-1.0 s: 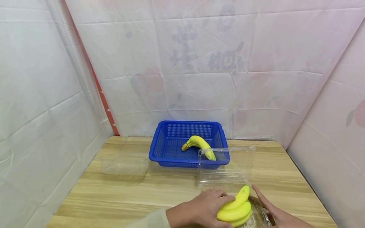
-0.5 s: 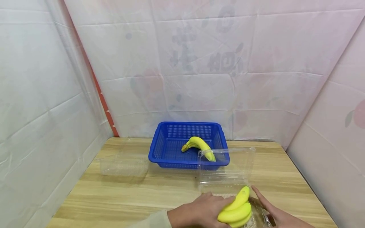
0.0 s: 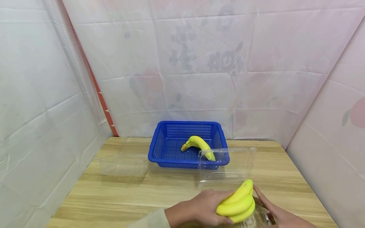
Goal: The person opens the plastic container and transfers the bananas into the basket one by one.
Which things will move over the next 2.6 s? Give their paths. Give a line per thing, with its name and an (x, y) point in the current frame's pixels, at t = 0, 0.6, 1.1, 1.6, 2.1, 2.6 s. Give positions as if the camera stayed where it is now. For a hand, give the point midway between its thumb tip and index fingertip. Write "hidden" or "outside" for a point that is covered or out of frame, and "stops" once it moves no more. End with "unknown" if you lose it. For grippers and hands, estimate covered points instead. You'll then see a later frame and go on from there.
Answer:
bunch of yellow bananas: (238, 205) (233, 194) (224, 189) (212, 185) (204, 180) (193, 161)
clear plastic clamshell container: (227, 186) (227, 181) (235, 205) (231, 190) (228, 189) (228, 188)
left hand: (240, 209) (235, 202) (224, 196) (211, 192) (201, 189) (189, 170)

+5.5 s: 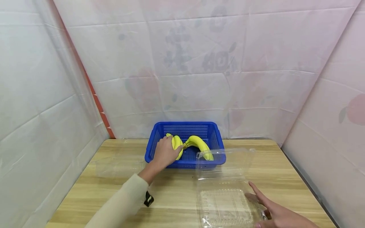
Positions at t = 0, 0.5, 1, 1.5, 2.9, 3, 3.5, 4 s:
clear plastic clamshell container: (225, 187) (225, 187) (225, 187) (230, 188) (255, 184) (254, 182) (249, 175) (248, 169)
left hand: (181, 144) (202, 183) (208, 192) (212, 192) (239, 183) (238, 182) (235, 174) (233, 170)
right hand: (258, 202) (258, 201) (258, 201) (264, 201) (290, 193) (289, 191) (284, 180) (278, 171)

